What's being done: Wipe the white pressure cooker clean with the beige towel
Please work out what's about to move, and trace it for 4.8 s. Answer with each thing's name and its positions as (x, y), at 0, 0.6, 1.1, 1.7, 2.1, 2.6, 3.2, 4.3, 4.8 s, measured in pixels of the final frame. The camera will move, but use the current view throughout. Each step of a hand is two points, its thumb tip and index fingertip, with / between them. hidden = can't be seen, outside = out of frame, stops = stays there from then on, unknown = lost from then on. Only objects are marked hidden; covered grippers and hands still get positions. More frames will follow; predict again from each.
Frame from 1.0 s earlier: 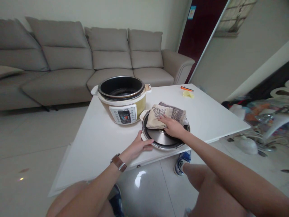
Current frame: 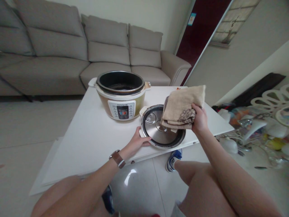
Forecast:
beige patterned towel: hidden (166, 109) (150, 116) (181, 103) (152, 116) (165, 112) (156, 114) (152, 120) (150, 122)
left hand: (153, 137)/(146, 128) (153, 137)/(146, 127) (152, 137)/(145, 128) (153, 137)/(148, 126) (151, 136)/(147, 126) (149, 134)/(145, 128) (151, 136)/(146, 126) (144, 133)/(144, 129) (148, 140)/(149, 139)

